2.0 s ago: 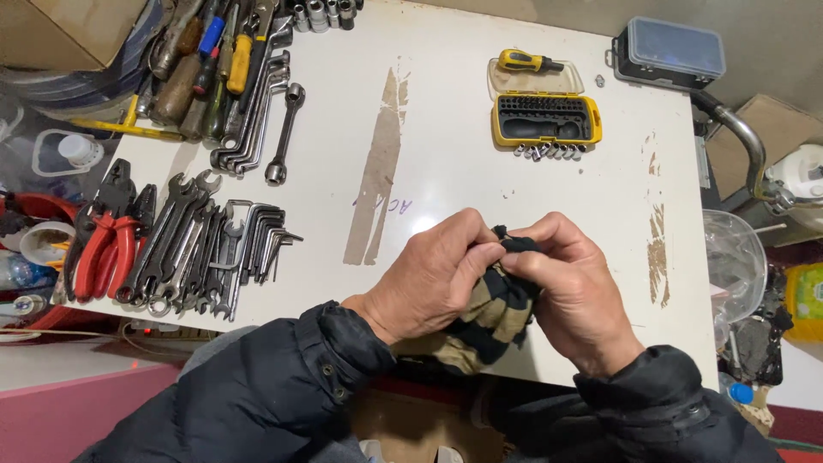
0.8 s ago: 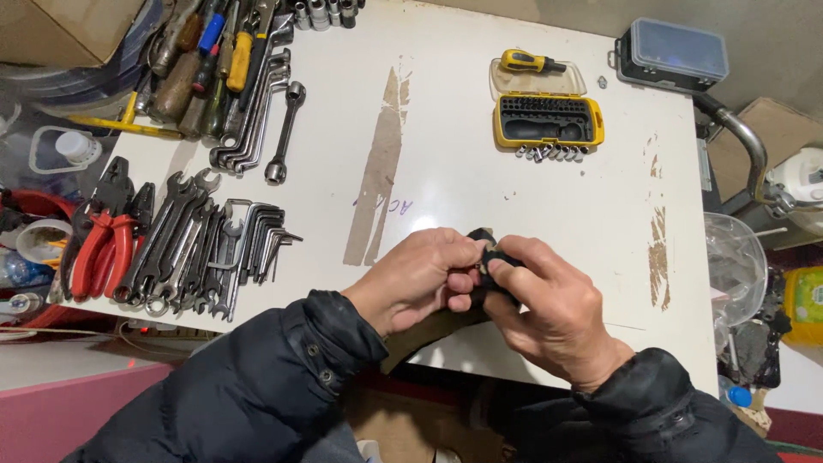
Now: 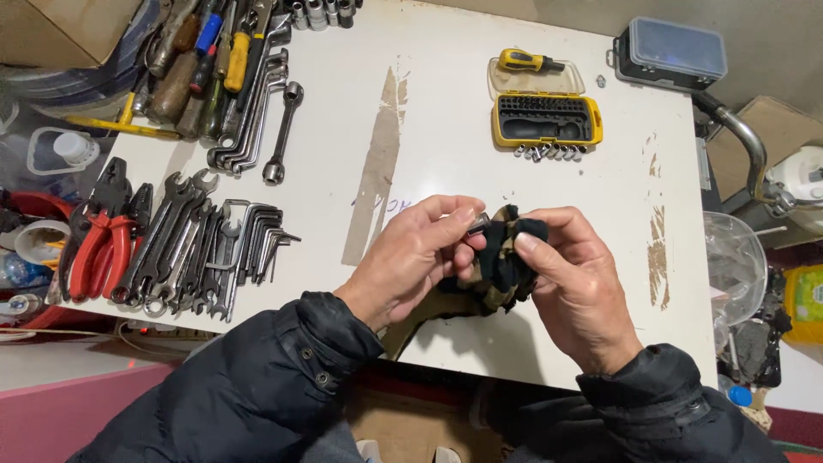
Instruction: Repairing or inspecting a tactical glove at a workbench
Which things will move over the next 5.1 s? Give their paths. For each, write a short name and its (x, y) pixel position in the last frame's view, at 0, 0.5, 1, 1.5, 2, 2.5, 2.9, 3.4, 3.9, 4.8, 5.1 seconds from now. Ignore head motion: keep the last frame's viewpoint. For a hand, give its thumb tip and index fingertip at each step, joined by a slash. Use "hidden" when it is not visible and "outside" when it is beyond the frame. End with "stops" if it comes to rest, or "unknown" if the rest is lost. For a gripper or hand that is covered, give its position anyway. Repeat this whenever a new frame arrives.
black and tan striped cloth: (495, 268) (498, 266) (503, 259) (488, 277) (493, 291) (481, 287) (483, 245) (503, 279) (492, 273) (492, 278) (478, 290)
small chrome socket: (477, 224) (481, 222) (482, 222) (488, 241) (493, 259) (483, 244) (477, 231) hidden hidden hidden hidden
left hand: (471, 207)/(479, 211) (475, 215)/(487, 208) (477, 215)/(481, 211) (484, 231)/(488, 242) (489, 243)/(487, 245) (482, 222)/(475, 246) (478, 227)/(473, 240) (491, 251)/(488, 255) (488, 235)/(485, 239) (488, 236)/(493, 234) (475, 235)/(484, 232)
right hand: (521, 234)/(519, 221) (527, 228)/(520, 211) (531, 229)/(530, 205) (494, 255)/(496, 235) (498, 261)/(504, 241) (494, 258)/(497, 233) (497, 250)/(488, 219) (515, 244)/(523, 218) (506, 247)/(508, 219) (504, 245)/(502, 229) (492, 252)/(485, 237)

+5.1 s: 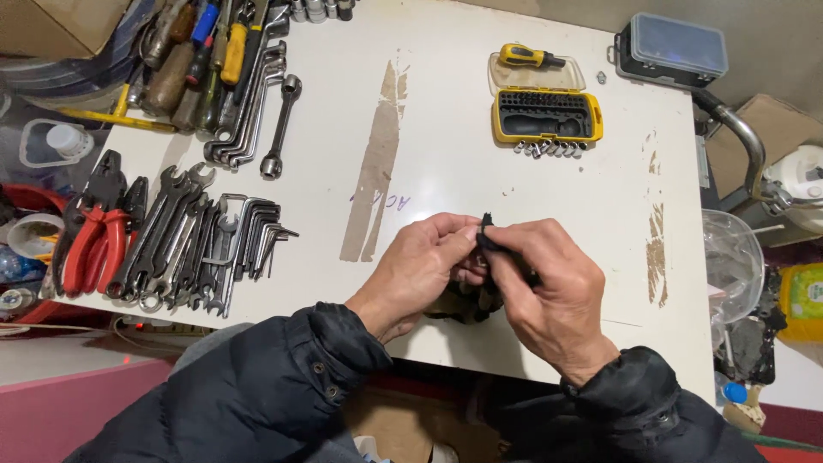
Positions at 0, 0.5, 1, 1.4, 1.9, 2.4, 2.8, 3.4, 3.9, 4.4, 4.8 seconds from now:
left hand: (475, 231)/(484, 228) (473, 227)/(483, 227) (477, 231)/(487, 231) (478, 233)/(487, 235) (478, 225)/(486, 225) (479, 222)/(485, 229) (478, 223)/(486, 229) (490, 231)/(496, 233) stops
right hand: (493, 247)/(485, 233) (492, 247)/(485, 232) (499, 241)/(491, 226) (497, 241)/(489, 228) (493, 245)/(488, 233) (493, 240)/(490, 227) (493, 239)/(490, 227) (508, 233)/(502, 218) stops

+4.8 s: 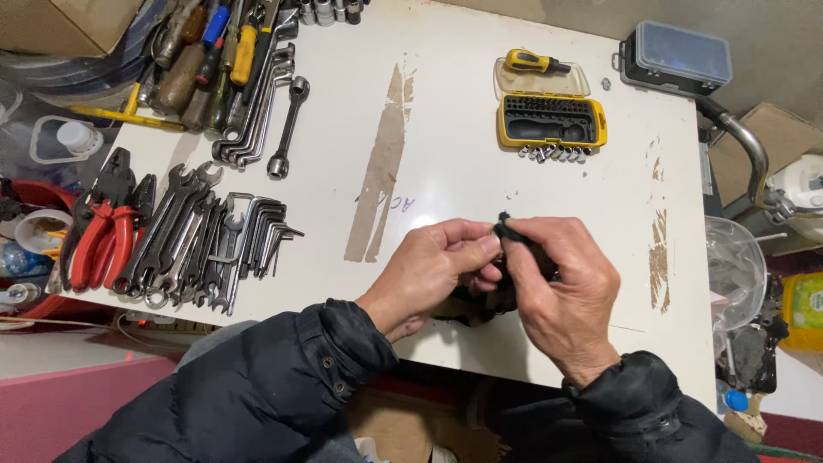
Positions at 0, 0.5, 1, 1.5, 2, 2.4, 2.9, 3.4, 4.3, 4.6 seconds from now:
black and tan striped cloth: (491, 286) (496, 272) (504, 272) (499, 275) (499, 277) (499, 271) (499, 278) (498, 278) (504, 266) (496, 269)
right hand: (513, 237)/(509, 222) (510, 237)/(505, 220) (512, 242)/(515, 224) (510, 247)/(511, 228) (527, 237)/(530, 222) (509, 248)/(511, 236) (513, 250)/(513, 234) (508, 252)/(509, 237) (524, 236)/(529, 220) (510, 246)/(507, 221)

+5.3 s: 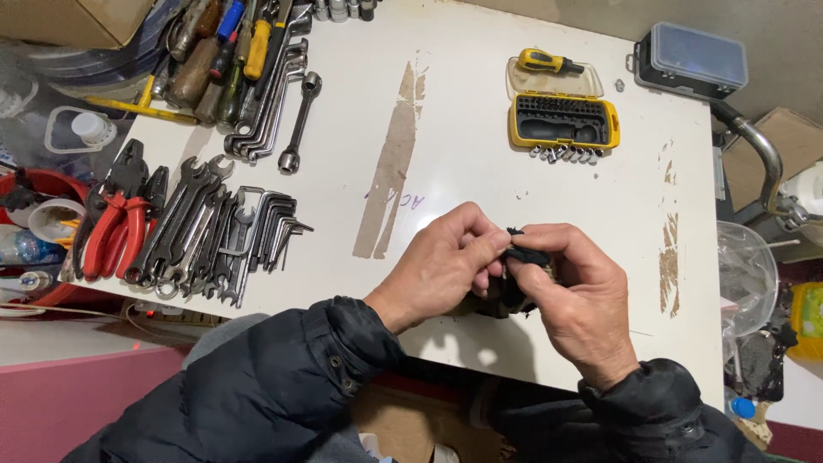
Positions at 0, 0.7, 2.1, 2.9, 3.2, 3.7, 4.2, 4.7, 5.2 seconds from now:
black and tan striped cloth: (507, 280) (521, 256) (514, 237) (501, 232) (483, 251) (492, 270) (516, 286) (503, 285) (493, 288)
small chrome socket: (505, 251) (506, 253) (468, 226) (472, 220) hidden hidden hidden hidden hidden
left hand: (503, 237)/(501, 249) (508, 245)/(497, 231) (467, 213)/(461, 217) (473, 208)/(474, 213) (469, 225)/(474, 230) (480, 237)/(482, 238) (509, 249)/(501, 257) (492, 244)/(484, 255) (494, 248)/(487, 256)
right hand: (513, 260)/(518, 240) (553, 228)/(549, 207) (592, 244)/(578, 224) (529, 230)/(519, 197) (488, 255)/(495, 216) (501, 273)/(503, 245) (527, 279)/(534, 263) (517, 282)/(520, 267) (493, 281)/(502, 280)

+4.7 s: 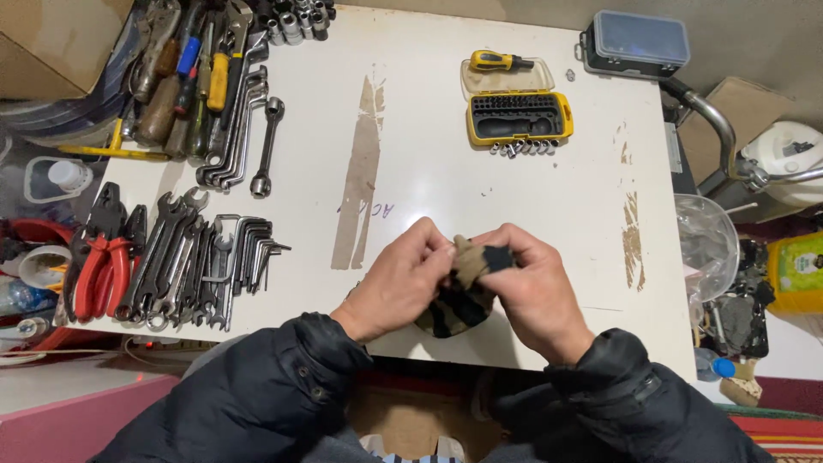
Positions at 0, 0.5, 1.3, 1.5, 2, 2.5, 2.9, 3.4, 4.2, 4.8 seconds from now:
black and tan striped cloth: (463, 283) (453, 287) (450, 285) (469, 265) (464, 255) (469, 261) (474, 259) (478, 260) (471, 261) (486, 258)
small chrome socket: hidden hidden hidden (450, 231) (453, 232) (455, 233) (457, 234) (461, 236) (464, 240) (466, 242)
left hand: (450, 247)/(446, 257) (453, 249)/(449, 258) (456, 245)/(451, 253) (445, 220)/(452, 224) (450, 231)/(453, 227) (453, 235)/(457, 241) (451, 230)/(454, 237) (460, 234)/(466, 247) (461, 243)/(477, 247) (461, 242)/(477, 245)
right hand: (476, 279)/(477, 265) (453, 281)/(460, 280) (452, 281)/(458, 273) (487, 262)/(486, 234) (461, 261)/(468, 244) (470, 257)/(473, 241) (486, 257)/(485, 230) (489, 263)/(486, 232) (476, 260)/(476, 249) (496, 255)/(497, 230)

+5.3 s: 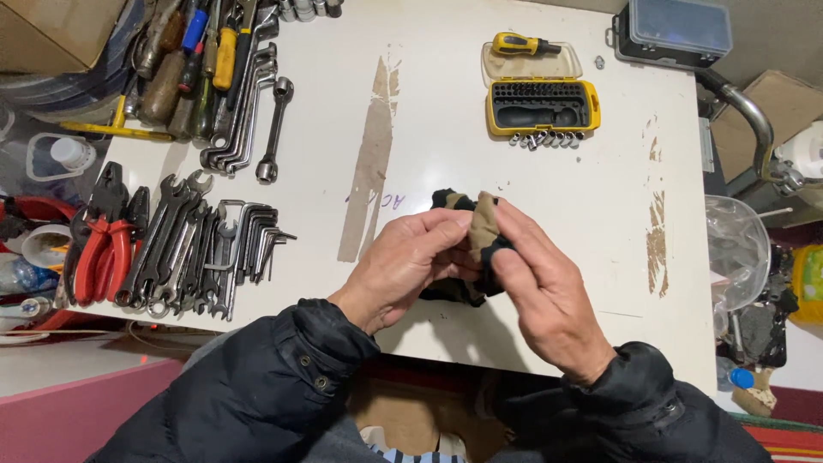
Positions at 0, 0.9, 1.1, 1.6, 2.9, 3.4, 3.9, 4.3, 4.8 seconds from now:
black and tan striped cloth: (478, 242) (493, 260) (498, 250) (496, 253) (477, 243) (488, 249) (505, 258) (502, 257) (502, 240)
left hand: (466, 220)/(483, 223) (480, 232)/(491, 244) (479, 227)/(490, 235) (477, 224)/(488, 244) (476, 230)/(486, 256) (482, 228)/(490, 259) (491, 232)/(495, 267) (486, 235)/(492, 274) (486, 229)/(489, 254)
right hand: (505, 251)/(487, 208) (501, 245)/(500, 221) (500, 236)/(510, 207) (503, 238)/(503, 217) (487, 252)/(480, 226) (496, 239)/(492, 222) (514, 236)/(515, 227) (495, 253)/(500, 247) (518, 227)/(515, 210)

